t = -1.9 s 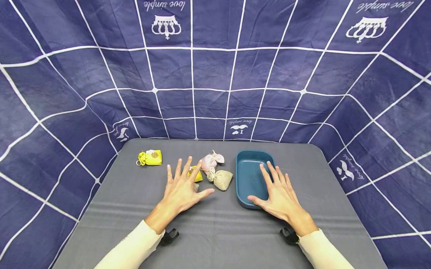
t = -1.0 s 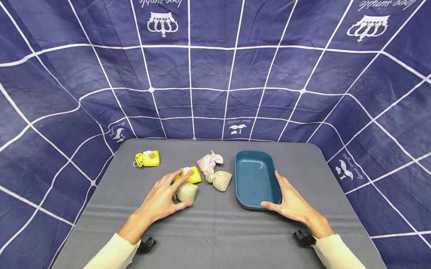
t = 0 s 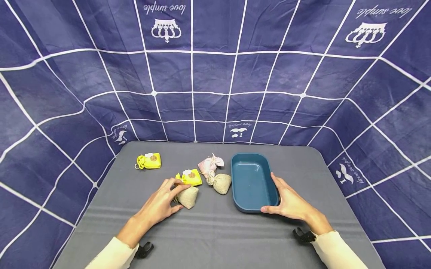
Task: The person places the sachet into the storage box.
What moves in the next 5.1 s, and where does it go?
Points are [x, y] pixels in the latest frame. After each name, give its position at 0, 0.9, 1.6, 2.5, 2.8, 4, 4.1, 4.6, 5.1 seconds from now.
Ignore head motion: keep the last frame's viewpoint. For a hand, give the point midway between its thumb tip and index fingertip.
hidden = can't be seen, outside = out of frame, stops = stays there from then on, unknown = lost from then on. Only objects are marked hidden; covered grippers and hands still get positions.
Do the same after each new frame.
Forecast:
beige cloth sachet: [187, 197] [194, 194] [199, 193] [205, 190] [206, 187] [232, 163] [235, 162] [251, 156] [259, 158]
left hand: [182, 199] [191, 197] [196, 195] [202, 188] [202, 183] [230, 158] [234, 157] [251, 151] [260, 156]

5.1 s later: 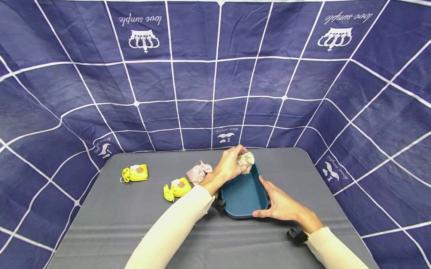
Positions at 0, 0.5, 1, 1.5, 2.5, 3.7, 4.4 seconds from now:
beige cloth sachet: [246, 161] [248, 170] stops
left hand: [246, 160] [247, 163] [235, 165] [222, 169] [212, 190] stops

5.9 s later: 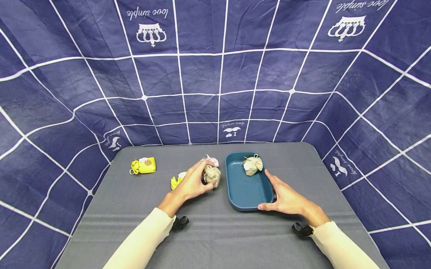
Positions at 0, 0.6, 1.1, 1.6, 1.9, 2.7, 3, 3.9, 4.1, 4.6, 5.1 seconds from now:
beige cloth sachet: [212, 176] [213, 171] [217, 167] [223, 164] [228, 162] [236, 157] [238, 158] [237, 169] stops
left hand: [212, 176] [213, 170] [215, 165] [222, 162] [228, 159] [237, 154] [238, 154] [241, 154] [241, 156] [235, 156] [222, 157]

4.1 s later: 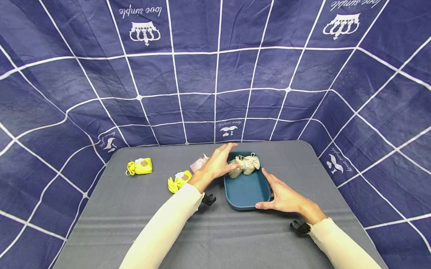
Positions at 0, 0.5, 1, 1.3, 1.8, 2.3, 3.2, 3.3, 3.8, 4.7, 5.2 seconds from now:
pink cloth sachet: [198, 164] [198, 164] [198, 164] [198, 164] [198, 164] [198, 164] [193, 170] [192, 169] [191, 172] [180, 170] [175, 166]
left hand: [237, 155] [232, 156] [219, 156] [214, 158] [210, 162] [207, 166] [204, 168] [204, 168] [203, 168] [203, 164] [204, 163]

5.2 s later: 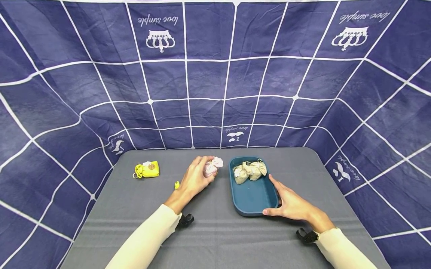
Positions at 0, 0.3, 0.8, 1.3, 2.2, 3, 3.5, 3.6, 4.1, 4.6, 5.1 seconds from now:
pink cloth sachet: [213, 167] [213, 167] [217, 168] [223, 169] [239, 168] [253, 168] [261, 169] [262, 169] [265, 172] [264, 184] [260, 185]
left hand: [212, 167] [213, 166] [218, 167] [224, 168] [240, 166] [255, 167] [263, 169] [264, 169] [268, 172] [266, 178] [254, 175]

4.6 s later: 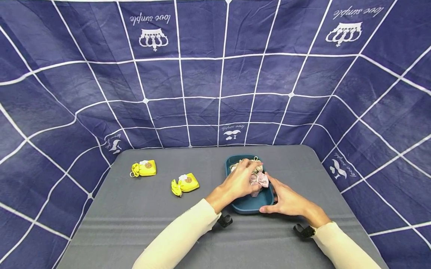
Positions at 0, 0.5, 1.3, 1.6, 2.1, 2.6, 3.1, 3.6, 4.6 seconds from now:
yellow printed sachet: [187, 183] [187, 183] [187, 183] [187, 183] [187, 183] [187, 183] [179, 180] [181, 178] [193, 173]
left hand: [261, 176] [249, 173] [225, 173] [215, 174] [199, 178] [189, 182] [186, 184] [186, 181] [190, 175]

